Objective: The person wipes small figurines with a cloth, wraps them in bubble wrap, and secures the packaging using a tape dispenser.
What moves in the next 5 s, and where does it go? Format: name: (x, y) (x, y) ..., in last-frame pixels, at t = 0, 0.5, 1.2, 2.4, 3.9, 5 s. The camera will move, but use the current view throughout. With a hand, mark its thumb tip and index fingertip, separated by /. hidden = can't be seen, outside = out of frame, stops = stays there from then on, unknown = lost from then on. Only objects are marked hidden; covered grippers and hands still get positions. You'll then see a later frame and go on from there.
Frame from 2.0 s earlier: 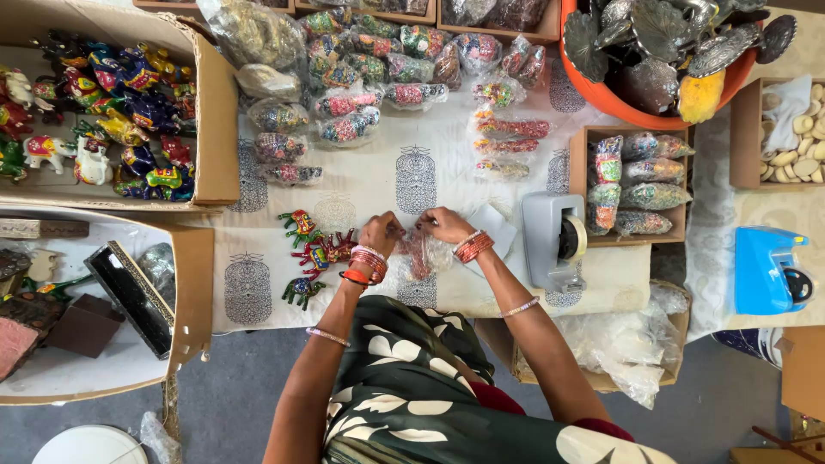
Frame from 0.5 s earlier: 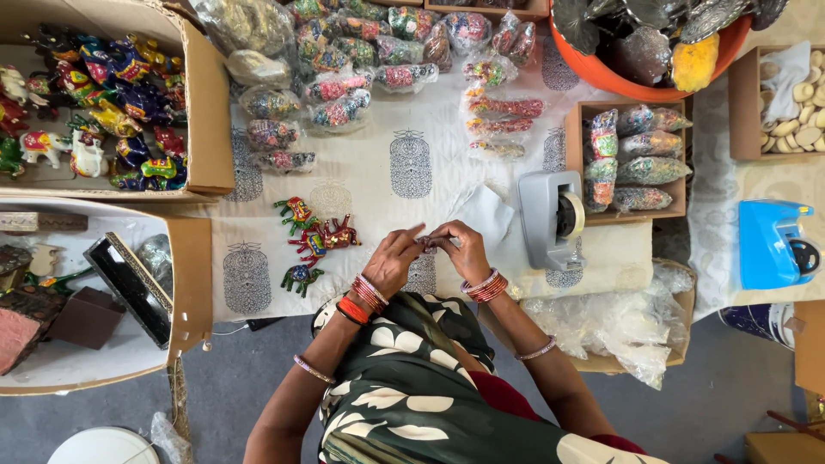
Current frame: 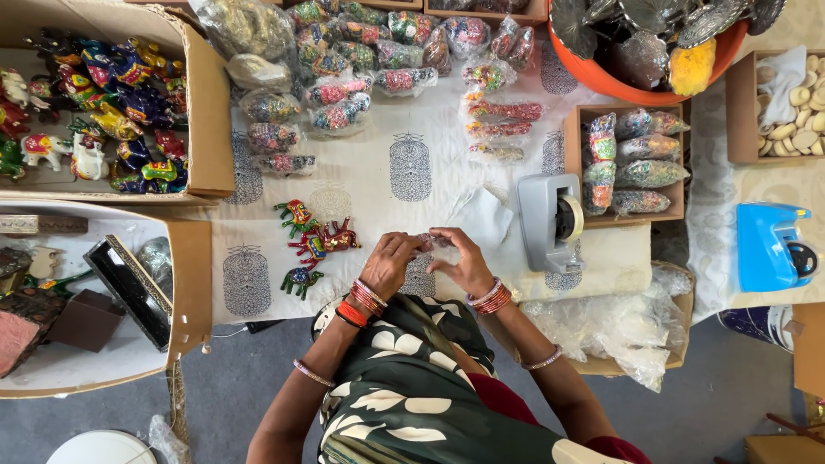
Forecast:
red figurine in bubble wrap: (424, 242) (428, 245) (429, 245) (441, 254) (443, 251) (441, 244)
left hand: (403, 257)/(420, 242) (408, 255)/(424, 239) (406, 262)/(427, 252) (428, 281)/(444, 268) (428, 267)/(444, 255) (426, 263)/(446, 248)
right hand: (425, 268)/(432, 232) (439, 248)/(438, 239) (435, 244)/(437, 241) (447, 257)/(447, 240) (575, 265)/(577, 260) (575, 269)/(575, 269)

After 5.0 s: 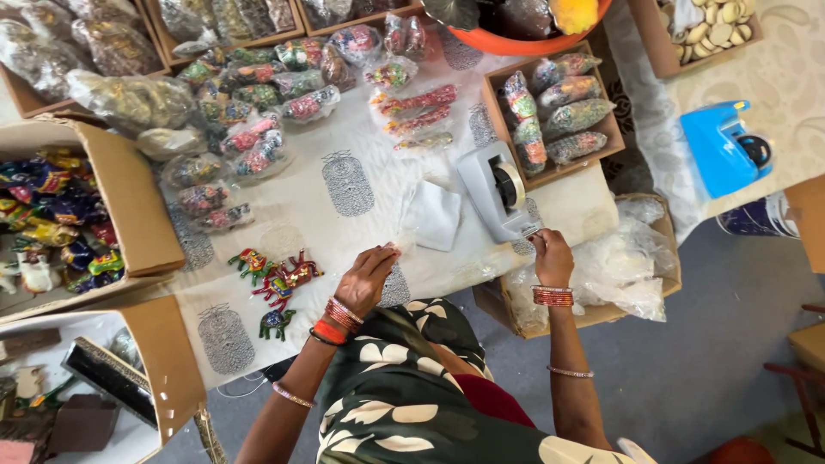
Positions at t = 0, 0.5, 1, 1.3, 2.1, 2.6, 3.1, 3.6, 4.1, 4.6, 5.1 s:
red figurine in bubble wrap: (389, 250) (394, 255) (393, 249) (394, 249) (388, 252) (393, 257) (399, 260) (384, 251) (370, 260) (363, 262) (360, 263)
left hand: (381, 272)/(395, 253) (382, 278)/(398, 259) (380, 274)/(395, 256) (379, 272)/(393, 257) (379, 275)/(392, 261) (385, 282)/(399, 267) (392, 293)/(408, 275) (383, 269)/(390, 251) (385, 285)/(359, 239) (350, 260)/(349, 252) (351, 248)/(352, 247)
right hand: (533, 236)/(534, 235) (463, 258)/(458, 258) (406, 252)/(398, 251) (406, 251)/(399, 249) (398, 256)/(391, 245) (402, 261)/(386, 238) (405, 265)/(398, 260) (394, 241)/(387, 213) (383, 263)/(369, 240) (383, 262)/(367, 245) (377, 261)/(365, 253)

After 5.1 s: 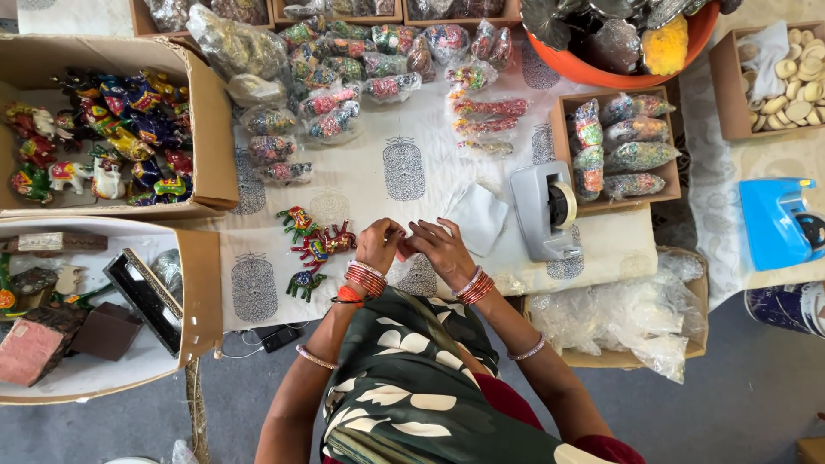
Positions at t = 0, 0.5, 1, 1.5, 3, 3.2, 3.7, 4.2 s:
left hand: (398, 232)/(398, 232) (394, 244)/(388, 235) (381, 243)/(378, 237) (383, 246)/(379, 240) (394, 241)/(389, 236) (393, 236)/(389, 231) (406, 265)/(398, 246) (403, 267)/(400, 256)
right hand: (419, 250)/(411, 240) (410, 245)/(399, 234) (402, 266)/(394, 258) (400, 264)/(386, 239) (403, 250)/(401, 244) (398, 248)/(400, 239) (405, 252)/(407, 248) (408, 260)/(410, 254)

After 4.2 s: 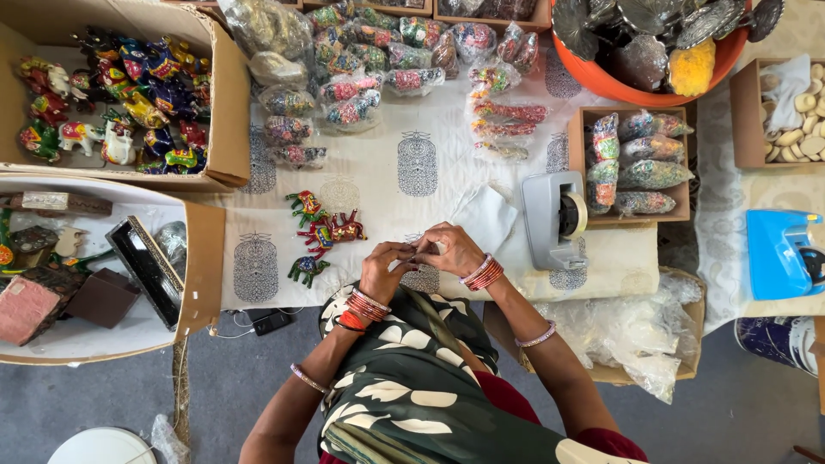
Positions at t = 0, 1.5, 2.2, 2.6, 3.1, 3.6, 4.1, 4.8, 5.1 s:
red figurine in bubble wrap: (415, 254) (423, 253) (433, 263) (431, 258) (447, 262) stops
left hand: (411, 265)/(409, 254) (411, 262)/(415, 251) (418, 278)/(430, 267) (422, 274)/(425, 260) (431, 279)/(438, 270) (434, 285)/(445, 277) (436, 286)/(439, 271) (439, 284)/(440, 270) (432, 286)/(442, 278)
right hand: (417, 259)/(420, 253) (427, 257)/(425, 238) (431, 258)/(432, 236) (427, 255)/(431, 235) (582, 237)/(587, 232) (586, 260)/(584, 254) (584, 277)/(582, 274) (578, 280)/(575, 278) (566, 277)/(563, 275)

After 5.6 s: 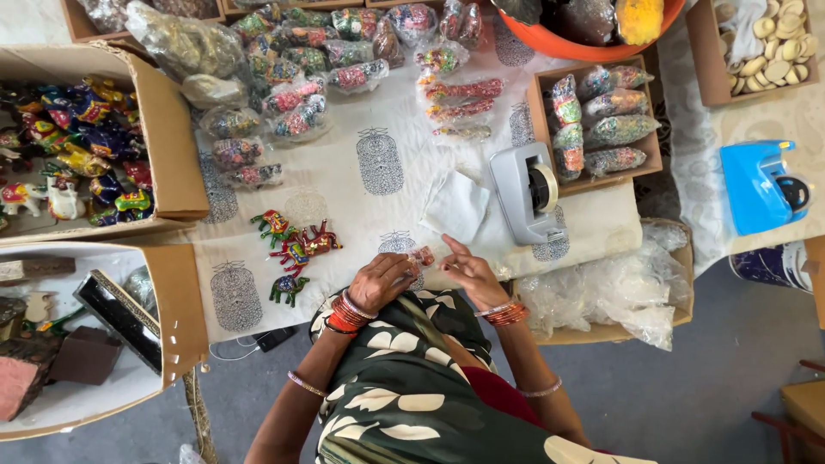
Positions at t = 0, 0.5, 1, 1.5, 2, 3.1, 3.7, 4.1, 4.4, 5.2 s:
red figurine in bubble wrap: (418, 259) (417, 258) (416, 257) (419, 259) (419, 257) (416, 260) (379, 238) (385, 231) (397, 204) (417, 175)
left hand: (409, 279)/(409, 262) (409, 281)/(408, 260) (410, 281)/(408, 261) (410, 280)/(408, 262) (406, 280)/(410, 267) (409, 282)/(413, 269) (379, 249)/(352, 228) (353, 236)/(335, 233) (361, 220)/(348, 217) (407, 222)/(390, 189)
right hand: (446, 273)/(443, 268) (425, 262)/(418, 262) (422, 259)/(416, 261) (416, 264)/(410, 248) (415, 266)/(409, 252) (414, 262)/(407, 227) (434, 236)/(440, 219) (452, 238)/(458, 223) (443, 243)/(435, 224) (431, 220)/(437, 189)

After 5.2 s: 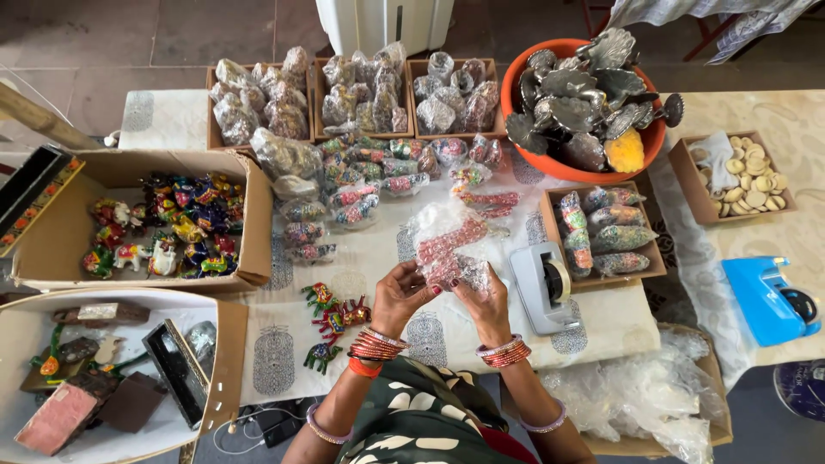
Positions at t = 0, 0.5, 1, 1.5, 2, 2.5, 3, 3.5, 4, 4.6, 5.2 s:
red figurine in bubble wrap: (446, 251) (434, 243) (413, 214) (409, 208) (411, 212) (411, 208) (412, 220) (412, 221) (410, 225) (423, 218) (402, 212)
left hand: (436, 290)/(424, 264) (433, 284)/(431, 267) (408, 248)/(425, 234) (419, 256)/(419, 242) (436, 260)/(429, 242) (423, 253)/(429, 240) (433, 262)/(420, 242) (436, 264)/(422, 244) (439, 263)/(421, 242) (443, 266)/(432, 241) (423, 254)/(414, 245)
right hand: (457, 285)/(462, 262) (454, 276)/(456, 258) (464, 296)/(469, 229) (449, 256)/(473, 230) (455, 262)/(482, 260) (441, 291)/(449, 275) (456, 257)/(508, 207) (465, 231)/(479, 212) (454, 251)/(459, 248) (457, 261)/(452, 252) (466, 285)/(461, 265)

